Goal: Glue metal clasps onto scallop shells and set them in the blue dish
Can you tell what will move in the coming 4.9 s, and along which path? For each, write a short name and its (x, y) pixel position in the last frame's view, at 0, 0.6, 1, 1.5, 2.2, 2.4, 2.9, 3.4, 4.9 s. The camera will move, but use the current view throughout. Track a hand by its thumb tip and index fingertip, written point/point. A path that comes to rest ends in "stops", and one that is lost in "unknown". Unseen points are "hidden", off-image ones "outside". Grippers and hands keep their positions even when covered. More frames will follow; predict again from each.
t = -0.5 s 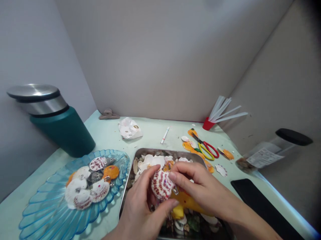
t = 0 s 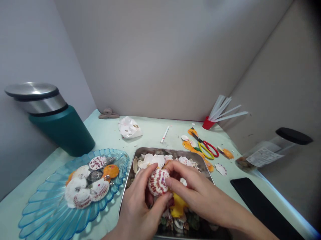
purple-speckled scallop shell with metal clasp: (159, 183) (159, 182) (163, 181) (163, 187) (159, 187) (158, 187) (157, 179) (146, 171) (151, 178)
yellow hot glue gun: (179, 202) (179, 202) (179, 202) (179, 202) (179, 202) (179, 202) (179, 202) (181, 196) (183, 189)
left hand: (162, 189)/(155, 166) (166, 189)/(156, 165) (165, 188)/(164, 165) (162, 178)/(177, 206) (170, 185)/(171, 206) (170, 186)/(170, 207) (166, 177)/(168, 198) (154, 171)/(160, 187) (161, 174)/(164, 201)
right hand: (168, 177)/(168, 184) (168, 172)/(168, 181) (176, 173)/(166, 169) (171, 174)/(163, 173) (166, 178)/(155, 174) (167, 179)/(155, 175) (169, 171)/(164, 159) (193, 205)/(182, 189) (181, 200)/(176, 195)

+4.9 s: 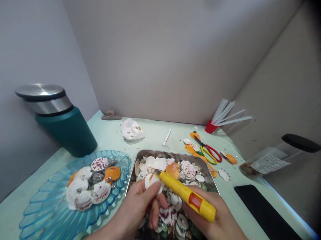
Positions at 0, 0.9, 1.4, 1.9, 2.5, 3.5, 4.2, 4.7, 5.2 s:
yellow hot glue gun: (187, 195) (190, 197) (189, 202) (189, 204) (189, 202) (192, 198) (193, 195) (184, 190) (172, 202)
left hand: (164, 178)/(166, 206) (162, 177)/(165, 206) (166, 181)/(166, 212) (163, 179)/(164, 210) (162, 180)/(164, 209) (162, 180)/(163, 208) (165, 181)/(165, 211) (157, 176)/(160, 203) (163, 183)/(163, 212)
right hand: (184, 206)/(179, 201) (187, 205)/(178, 196) (189, 208)/(180, 198) (187, 210)/(179, 200) (186, 209)/(178, 202) (188, 206)/(183, 200) (187, 203)/(183, 200) (200, 204)/(182, 186) (178, 184)/(171, 175)

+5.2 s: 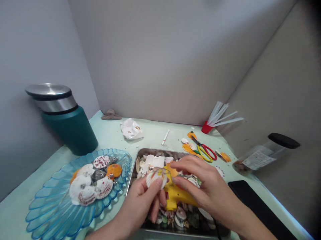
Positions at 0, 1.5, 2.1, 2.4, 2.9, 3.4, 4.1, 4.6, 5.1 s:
purple-speckled scallop shell with metal clasp: (156, 179) (155, 177) (156, 179) (156, 179) (155, 179) (155, 181) (155, 181) (173, 196) (171, 185)
left hand: (163, 177)/(164, 203) (162, 175)/(165, 201) (162, 177)/(165, 203) (162, 177)/(164, 204) (163, 177)/(165, 203) (165, 179)/(164, 205) (165, 178)/(164, 203) (171, 202)/(176, 206) (166, 197)/(174, 183)
right hand: (178, 176)/(171, 169) (170, 166)/(167, 171) (169, 168)/(171, 179) (168, 168)/(172, 180) (167, 171)/(161, 168) (166, 171)/(161, 173) (166, 170)/(161, 174) (134, 127)/(142, 142) (27, 101)/(53, 86)

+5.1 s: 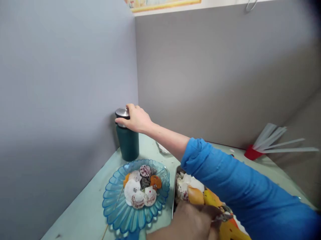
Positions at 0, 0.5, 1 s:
purple-speckled scallop shell with metal clasp: (222, 216) (225, 221) (229, 225)
round steel bottle lid: (123, 113) (145, 132) (155, 174)
left hand: (216, 228)/(225, 214) (217, 232)/(223, 225) (220, 236)/(222, 225)
right hand: (115, 119)/(126, 108) (145, 140)/(144, 128) (147, 165)/(144, 154)

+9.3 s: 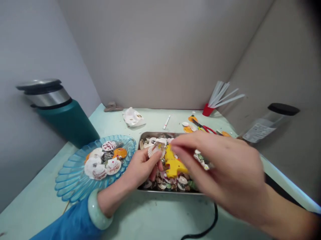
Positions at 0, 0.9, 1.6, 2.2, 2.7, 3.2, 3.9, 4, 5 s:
purple-speckled scallop shell with metal clasp: (156, 151) (155, 149) (154, 151) (153, 148) (158, 152) (162, 160) (165, 162) (163, 160) (162, 158)
yellow hot glue gun: (175, 165) (195, 151) (183, 163) (190, 161) (188, 146) (191, 145) (194, 144) (194, 144) (193, 147)
left hand: (163, 151)/(161, 169) (162, 147)/(162, 166) (162, 148)/(163, 168) (158, 145)/(161, 165) (164, 149)/(165, 172) (167, 153)/(166, 180) (169, 157)/(168, 179) (169, 157)/(167, 178) (167, 158)/(170, 175)
right hand: (180, 152)/(177, 157) (184, 163)/(181, 160) (178, 168)/(173, 165) (181, 165)/(177, 164) (178, 154)/(178, 152) unknown

